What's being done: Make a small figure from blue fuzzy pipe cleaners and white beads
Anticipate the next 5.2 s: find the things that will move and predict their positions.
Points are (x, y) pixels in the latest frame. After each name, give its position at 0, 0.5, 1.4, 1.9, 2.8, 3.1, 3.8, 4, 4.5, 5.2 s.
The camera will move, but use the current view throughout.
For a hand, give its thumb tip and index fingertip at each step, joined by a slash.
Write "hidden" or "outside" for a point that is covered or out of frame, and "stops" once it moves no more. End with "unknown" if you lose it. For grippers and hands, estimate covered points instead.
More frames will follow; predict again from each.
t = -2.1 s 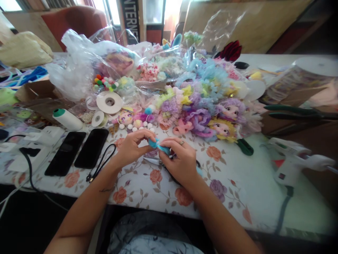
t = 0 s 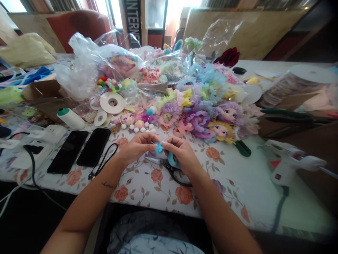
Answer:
blue pipe cleaner figure with white beads: (159, 148) (159, 147) (160, 154) (161, 155) (158, 140) (159, 139) stops
left hand: (159, 146)/(158, 143) (156, 144)/(158, 139) (160, 153)/(162, 147) (161, 159)/(161, 160) (157, 140)/(154, 137) (158, 140)/(156, 138) (158, 140)/(159, 136) (159, 141)/(159, 135) (159, 139)/(159, 135) (156, 135)/(157, 134)
right hand: (161, 142)/(166, 150) (162, 139)/(165, 147) (163, 139)/(164, 143) (161, 142)/(160, 140) (158, 147)/(163, 148) (161, 144)/(164, 147) (165, 145)/(165, 142) stops

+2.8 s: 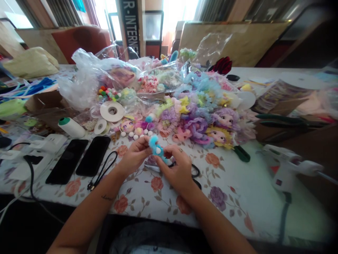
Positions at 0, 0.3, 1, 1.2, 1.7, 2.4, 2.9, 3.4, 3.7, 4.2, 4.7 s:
right hand: (156, 155)/(162, 156) (159, 152)/(163, 154) (163, 153)/(163, 150) (163, 153)/(163, 151) (163, 152)/(163, 152) (162, 151)/(162, 151) (161, 152)/(161, 152) (161, 150)/(161, 150) (161, 151)/(160, 150) (161, 152)/(157, 150) (158, 152)/(159, 150)

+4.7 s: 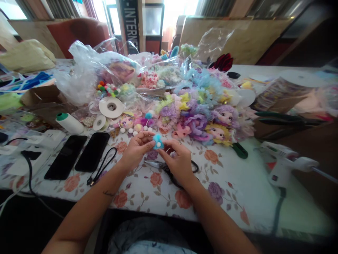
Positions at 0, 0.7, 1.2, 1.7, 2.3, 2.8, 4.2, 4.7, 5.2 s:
blue pipe cleaner figure with white beads: (158, 142) (159, 141) (158, 141) (160, 144) (160, 143) (161, 150) (157, 149) (154, 145) (153, 146)
white hot glue gun: (286, 162) (286, 162) (286, 162) (286, 162) (286, 162) (286, 162) (286, 162) (286, 162) (275, 167)
left hand: (155, 141)/(154, 135) (158, 143)/(156, 136) (158, 145)/(155, 128) (155, 141)/(159, 129) (136, 126)/(142, 127) (157, 147)/(160, 132) (161, 149)/(160, 138) (156, 145)/(154, 134) (155, 143)/(154, 134)
right hand: (159, 148)/(160, 146) (160, 148)/(161, 147) (157, 150)/(159, 142) (161, 152)/(161, 146) (170, 147)/(169, 141) (164, 150)/(164, 142) (162, 143)/(163, 147) (288, 175)/(309, 178) (251, 165)/(246, 167)

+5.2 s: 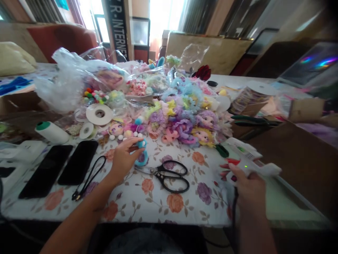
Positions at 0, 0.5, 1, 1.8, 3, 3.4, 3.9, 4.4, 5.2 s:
white hot glue gun: (247, 162) (171, 162) stops
right hand: (230, 163)/(226, 165) (163, 170)/(161, 170) (162, 170)/(163, 174) (162, 170)/(163, 176) (164, 169)/(163, 176) (163, 170)/(163, 177) stops

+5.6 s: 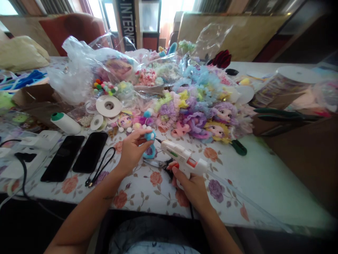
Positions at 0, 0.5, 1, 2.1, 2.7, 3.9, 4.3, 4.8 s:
blue pipe cleaner figure with white beads: (151, 143) (149, 139) (150, 140) (164, 157) (167, 152) (166, 153) stops
white hot glue gun: (184, 159) (244, 158) (291, 157) (285, 158) stops
left hand: (155, 141)/(152, 131) (148, 135)/(144, 125) (151, 138)/(148, 128) (163, 157)/(161, 142) (166, 159)/(161, 146) (164, 150)/(161, 149) stops
right hand: (173, 166)/(171, 166) (221, 162)/(214, 161) (270, 160)/(270, 164) (167, 160)/(165, 150) (169, 156)/(171, 146) (167, 156)/(167, 149) (167, 155)/(164, 148) (164, 155)/(164, 146)

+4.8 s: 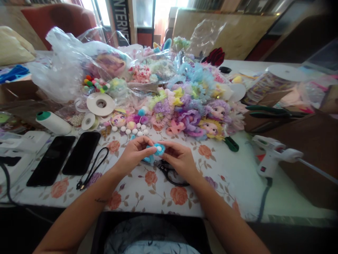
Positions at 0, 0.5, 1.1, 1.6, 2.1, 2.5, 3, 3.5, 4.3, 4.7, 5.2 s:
right hand: (158, 154)/(158, 145) (158, 153)/(161, 146) (158, 152)/(160, 148) (158, 152)/(160, 147) (158, 154)/(159, 149) (157, 153)/(159, 148) (157, 153)/(159, 149) (157, 154)/(156, 152) (157, 152)/(158, 147) stops

